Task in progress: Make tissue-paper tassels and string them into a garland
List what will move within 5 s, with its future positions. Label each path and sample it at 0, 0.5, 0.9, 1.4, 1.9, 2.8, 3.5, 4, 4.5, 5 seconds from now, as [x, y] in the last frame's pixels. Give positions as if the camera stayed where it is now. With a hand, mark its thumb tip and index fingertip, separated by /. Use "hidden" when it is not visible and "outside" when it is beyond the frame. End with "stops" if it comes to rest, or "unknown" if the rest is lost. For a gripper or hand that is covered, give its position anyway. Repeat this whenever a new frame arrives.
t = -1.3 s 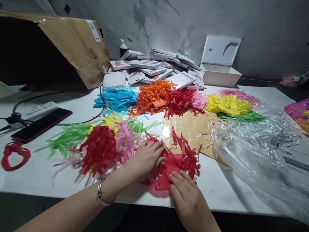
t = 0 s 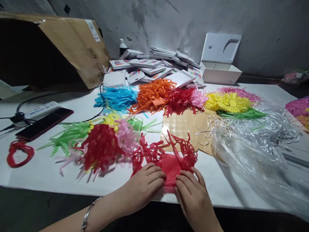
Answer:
red fringed tissue sheet: [169, 169] [169, 161] [168, 160] [170, 159] [167, 159] [169, 166] [167, 169] [171, 170] [169, 169] [172, 171]
left hand: [159, 182]/[167, 187] [157, 159]/[162, 163] [157, 156]/[161, 160] [157, 156]/[162, 159] [160, 154]/[162, 157] [162, 160]/[158, 165] [164, 166]/[162, 173] [161, 164]/[162, 167] [165, 168]/[164, 172] [164, 165]/[163, 170]
right hand: [178, 185]/[172, 184] [176, 163]/[176, 168] [179, 157]/[176, 151] [182, 156]/[178, 146] [174, 168]/[168, 165] [181, 165]/[179, 167] [172, 172]/[169, 174] [184, 169]/[181, 172] [173, 170]/[169, 175] [183, 171]/[180, 176]

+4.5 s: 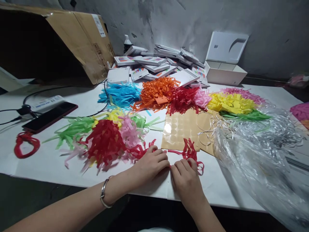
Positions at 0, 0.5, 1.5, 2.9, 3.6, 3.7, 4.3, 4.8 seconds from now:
red fringed tissue sheet: [170, 167] [173, 169] [171, 185] [249, 189] [240, 184] [240, 185] [241, 185] [239, 184]
left hand: [167, 165]/[166, 169] [166, 163]/[165, 167] [183, 189]/[175, 190] [248, 181]/[244, 188] [247, 156]/[250, 161] [250, 157]/[253, 162] [267, 165]/[256, 162] [269, 167]/[255, 163]
right hand: [175, 168]/[171, 172] [185, 170]/[182, 174] [186, 184]/[178, 182] [265, 181]/[254, 186] [256, 184]/[247, 182] [257, 185]/[248, 182] [263, 185]/[250, 182] [259, 185]/[247, 180]

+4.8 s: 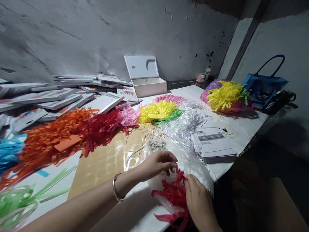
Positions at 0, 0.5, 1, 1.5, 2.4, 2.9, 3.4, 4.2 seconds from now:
red fringed tissue sheet: [175, 193] [176, 193] [182, 194] [185, 193] [155, 231] hidden hidden hidden
left hand: [178, 165]/[176, 164] [181, 166]/[178, 165] [185, 172]/[180, 169] [184, 175]/[179, 177] [161, 193]/[159, 188] outside unknown
right hand: [189, 181]/[182, 182] [188, 181]/[183, 181] [184, 178]/[182, 172] [184, 179]/[178, 171] [177, 198]/[178, 180] outside outside outside

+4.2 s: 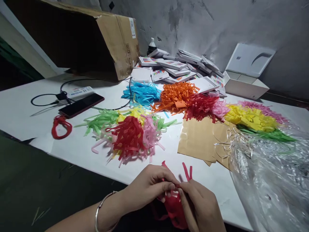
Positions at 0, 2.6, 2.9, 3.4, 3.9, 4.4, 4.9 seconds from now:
red fringed tissue sheet: [175, 203] [135, 133] stops
stack of orange fringed tissue: [177, 97] hidden [186, 179] [188, 174] [190, 174] [192, 175] [194, 175]
right hand: [182, 194]/[176, 190] [261, 141]/[252, 143] [216, 181]/[202, 173] [233, 199]/[229, 187] [241, 192]/[238, 184] [207, 193]/[203, 182] [217, 189]/[215, 186]

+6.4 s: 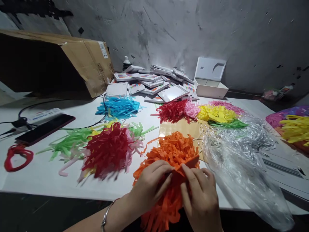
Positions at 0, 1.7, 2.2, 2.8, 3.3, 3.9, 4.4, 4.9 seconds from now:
stack of orange fringed tissue: [168, 174] hidden [137, 81] [150, 108] stops
orange fringed tissue sheet: hidden [203, 158] [195, 159] [183, 160] [182, 172] [178, 185] [206, 176] [173, 172]
right hand: [188, 178]/[183, 166] [217, 160]/[217, 153] unknown

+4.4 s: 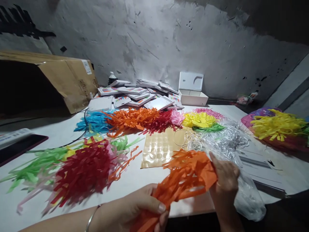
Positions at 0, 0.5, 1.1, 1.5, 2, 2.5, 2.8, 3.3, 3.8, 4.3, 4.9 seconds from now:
orange fringed tissue sheet: [183, 179] [157, 183] [155, 187] [157, 188] [157, 186] [155, 186] [156, 187] [155, 187] [155, 191] [157, 193] [155, 191]
left hand: [163, 211]/[164, 218] [129, 179]/[132, 166] [143, 209]/[145, 207] [147, 206]/[148, 207] [146, 201]/[142, 207] [148, 200]/[140, 207] [149, 201]/[142, 206] [146, 199]/[144, 207] [147, 198]/[150, 205] [151, 180]/[149, 186] [153, 178]/[153, 179]
right hand: [209, 168]/[208, 155] [165, 198]/[157, 194] [169, 206]/[162, 206] [168, 205]/[165, 208] [169, 205]/[166, 200] [165, 204]/[160, 203] [167, 203]/[162, 207] [165, 200]/[161, 198] [166, 199]/[157, 198] [172, 188]/[168, 182] [165, 193]/[160, 191]

